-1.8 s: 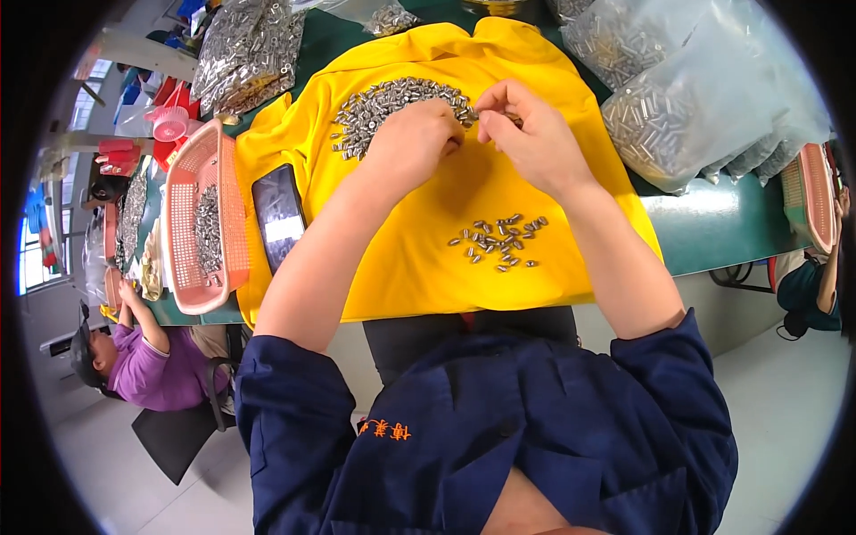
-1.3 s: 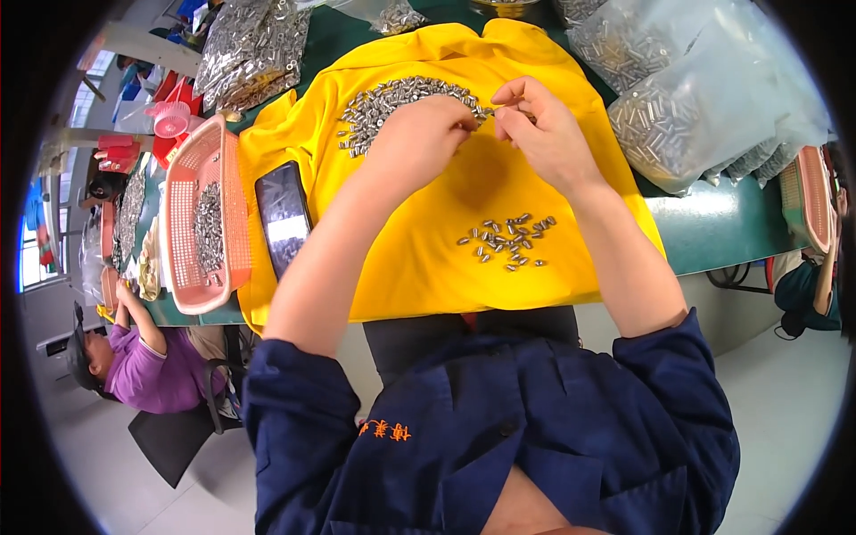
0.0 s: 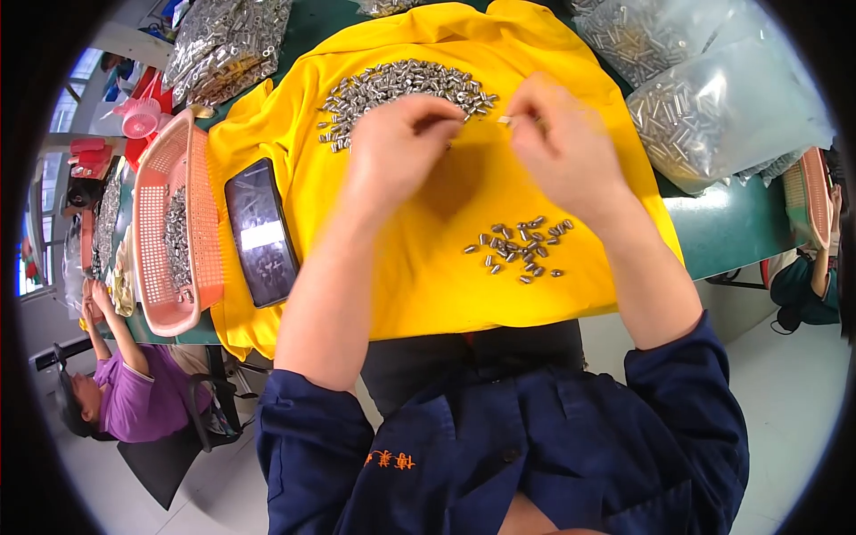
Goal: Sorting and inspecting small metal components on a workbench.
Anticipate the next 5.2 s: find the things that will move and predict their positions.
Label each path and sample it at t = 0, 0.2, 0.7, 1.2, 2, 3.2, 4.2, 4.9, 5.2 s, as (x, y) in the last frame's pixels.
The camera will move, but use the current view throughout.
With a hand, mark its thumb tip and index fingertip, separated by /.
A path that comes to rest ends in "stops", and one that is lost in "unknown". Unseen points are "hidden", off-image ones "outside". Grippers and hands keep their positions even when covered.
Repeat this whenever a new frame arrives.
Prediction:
thin metal pin tool with brass handle: (522, 123) (526, 120) (528, 123) (526, 126) (521, 129) (526, 131) (525, 121) (522, 130) (560, 99)
small silver bullet-shaped part: hidden (461, 111) (486, 119) (488, 122) hidden hidden hidden hidden hidden
left hand: (456, 124)/(458, 113) (460, 118)/(470, 100) (468, 119)/(476, 105) (467, 121)/(478, 109) (471, 128)/(475, 117) (475, 136)/(478, 120) (468, 121)/(477, 106) (476, 130)/(484, 114) (490, 181)/(505, 175)
right hand: (517, 118)/(519, 112) (519, 115)/(523, 109) (515, 122)/(513, 117) (516, 125)/(514, 120) (510, 125)/(512, 120) (511, 129)/(507, 122) (516, 119)/(514, 115) (513, 128)/(514, 124) (548, 98)/(546, 93)

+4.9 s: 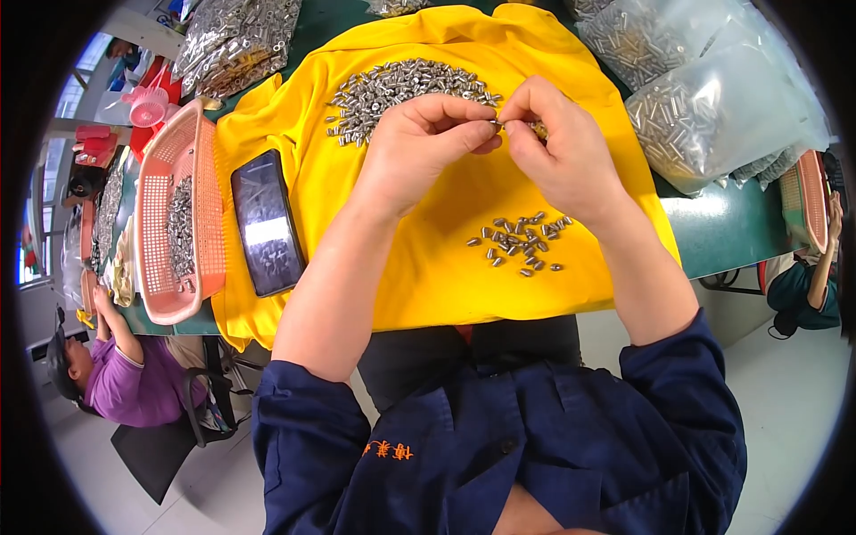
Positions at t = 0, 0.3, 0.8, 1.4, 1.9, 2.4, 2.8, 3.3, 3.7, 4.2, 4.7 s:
thin metal pin tool with brass handle: (524, 127) (560, 99) (534, 115) (522, 123) (528, 126) (521, 129) (529, 120) (526, 122) (528, 126) (547, 98) (524, 108)
small silver bullet-shaped part: hidden hidden hidden hidden (491, 126) (482, 118) (474, 112) (487, 117) (493, 123) hidden hidden
left hand: (479, 127)/(488, 112) (492, 176)/(507, 171) (445, 136)/(449, 125) (449, 127)/(456, 115) (477, 128)/(484, 119) (471, 131)/(481, 121) (462, 112)/(476, 101) (468, 115)/(479, 103) (475, 120)/(485, 107) (460, 125)/(471, 118) (450, 137)/(448, 126)
right hand: (516, 125)/(516, 122) (549, 98)/(547, 93) (522, 111)/(524, 106) (513, 123)/(512, 115) (519, 124)/(514, 118) (513, 122)/(511, 118) (518, 116)/(517, 109) (517, 120)/(513, 113) (517, 123)/(515, 118) (537, 97)/(532, 91) (515, 107)/(511, 101)

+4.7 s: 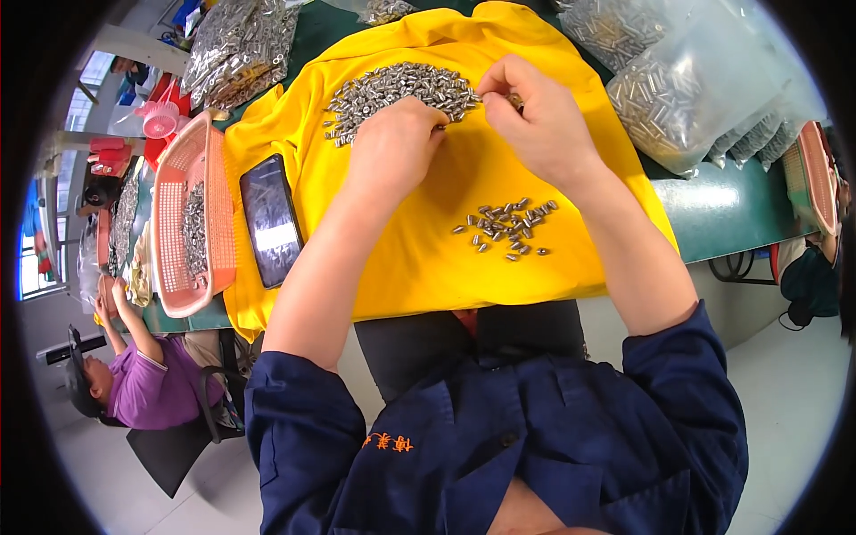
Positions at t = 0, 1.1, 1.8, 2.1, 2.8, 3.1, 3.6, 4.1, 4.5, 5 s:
thin metal pin tool with brass handle: (500, 99) (497, 121) (502, 110) (499, 113) (494, 119) (523, 92) (508, 92) (509, 94) (501, 115) (495, 126)
left hand: (439, 133)/(437, 122) (463, 125)/(469, 118) (452, 129)/(457, 118) (446, 114)/(452, 106) (457, 122)/(462, 112) (461, 148)/(467, 137) (457, 117)/(456, 112) (459, 127)/(456, 118) (462, 129)/(464, 115) (467, 130)/(469, 120)
right hand: (491, 99)/(488, 93) (488, 119)/(487, 113) (493, 108)/(493, 102) (490, 112)/(486, 109) (485, 120)/(485, 113) (507, 95)/(507, 89) (502, 90)/(502, 85) (502, 94)/(498, 88) (492, 117)/(488, 115) (487, 124)/(488, 120)

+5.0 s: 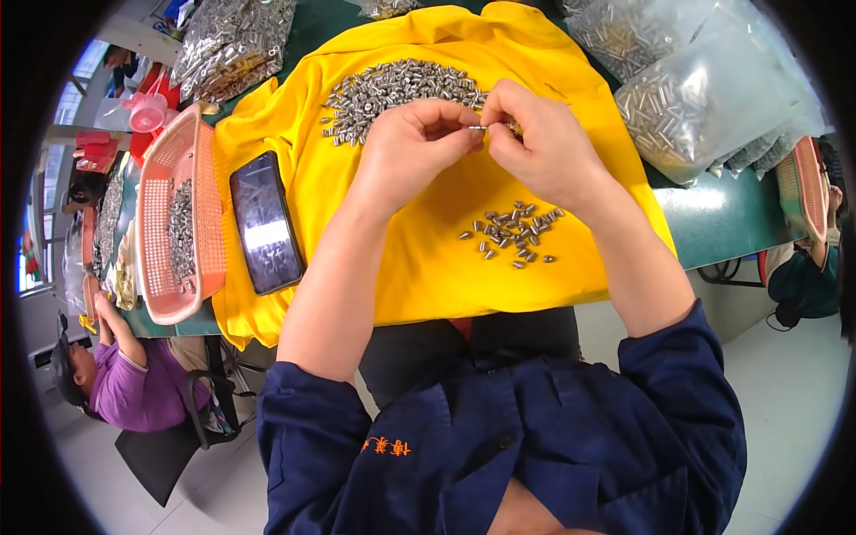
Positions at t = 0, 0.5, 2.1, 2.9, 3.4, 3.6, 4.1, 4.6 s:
thin metal pin tool with brass handle: (504, 128) (513, 117) (525, 97) (517, 103) (510, 118) (504, 124) (523, 107) (514, 113)
small silver bullet-shaped part: (476, 127) (461, 107) hidden hidden hidden hidden hidden hidden
small silver bullet-shaped part: hidden hidden hidden (476, 103) (479, 120) (472, 115) (453, 103) (477, 112)
left hand: (475, 131)/(476, 121) (454, 114)/(461, 106) (426, 139)/(433, 120) (460, 108)/(467, 98) (471, 122)/(478, 111) (470, 127)/(475, 115) (447, 113)/(455, 101) (461, 111)/(469, 101)
right hand: (496, 126)/(498, 121) (502, 117)/(501, 109) (514, 95)/(513, 89) (506, 99)/(504, 95) (502, 117)/(498, 110) (499, 122)/(497, 117) (512, 104)/(512, 100) (505, 111)/(501, 108)

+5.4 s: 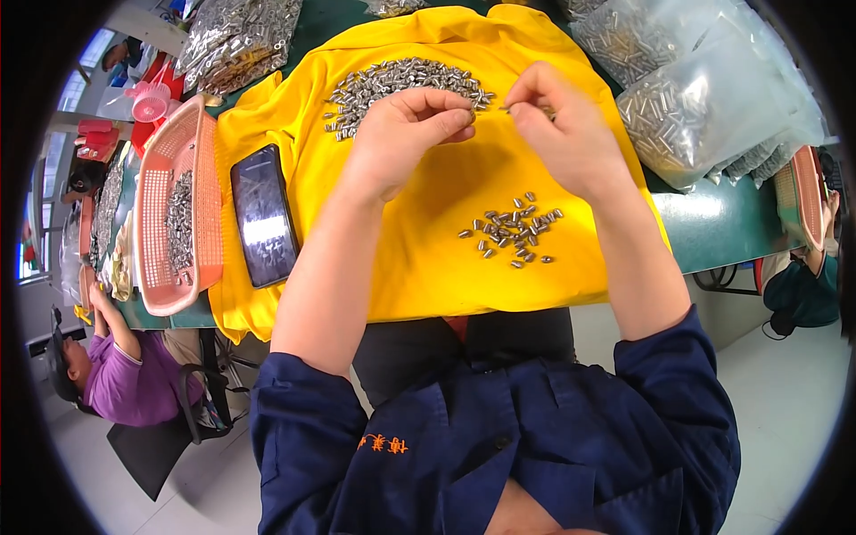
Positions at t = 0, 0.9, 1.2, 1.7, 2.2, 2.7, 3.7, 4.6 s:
thin metal pin tool with brass handle: (528, 110) (521, 108) (520, 109) (515, 120) (511, 130) (522, 110) (513, 123) (531, 97)
left hand: (465, 122)/(470, 113) (424, 140)/(428, 132) (452, 137)/(458, 125) (469, 124)/(476, 114) (472, 133)/(477, 121) (459, 132)/(468, 121) (474, 122)/(480, 111) (450, 118)/(459, 111)
right hand: (519, 106)/(515, 101) (512, 108)/(512, 101) (510, 110)/(510, 101) (505, 119)/(504, 116) (502, 130)/(499, 121) (511, 107)/(509, 105) (503, 120)/(502, 115) (520, 95)/(521, 90)

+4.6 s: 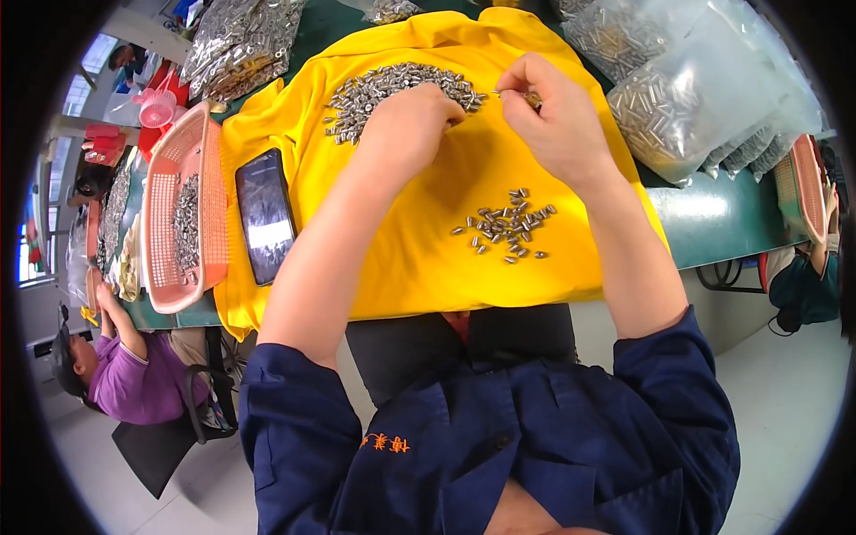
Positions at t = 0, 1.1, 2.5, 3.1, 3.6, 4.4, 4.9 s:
thin metal pin tool with brass handle: (519, 96) (499, 126) (502, 120) (545, 84) (522, 95) (505, 121) (506, 114)
small silver bullet-shaped part: hidden (478, 128) (475, 119) (522, 194) (514, 191) stops
left hand: (444, 120)/(452, 114) (470, 130)/(474, 120) (465, 119)/(470, 111) (498, 187)/(508, 174) (406, 143)/(406, 122) (474, 124)/(475, 108) (464, 122)/(469, 111)
right hand: (507, 95)/(509, 90) (493, 125)/(492, 117) (494, 120)/(490, 114) (534, 78)/(533, 71) (513, 94)/(510, 85) (491, 121)/(479, 120) (498, 114)/(486, 113)

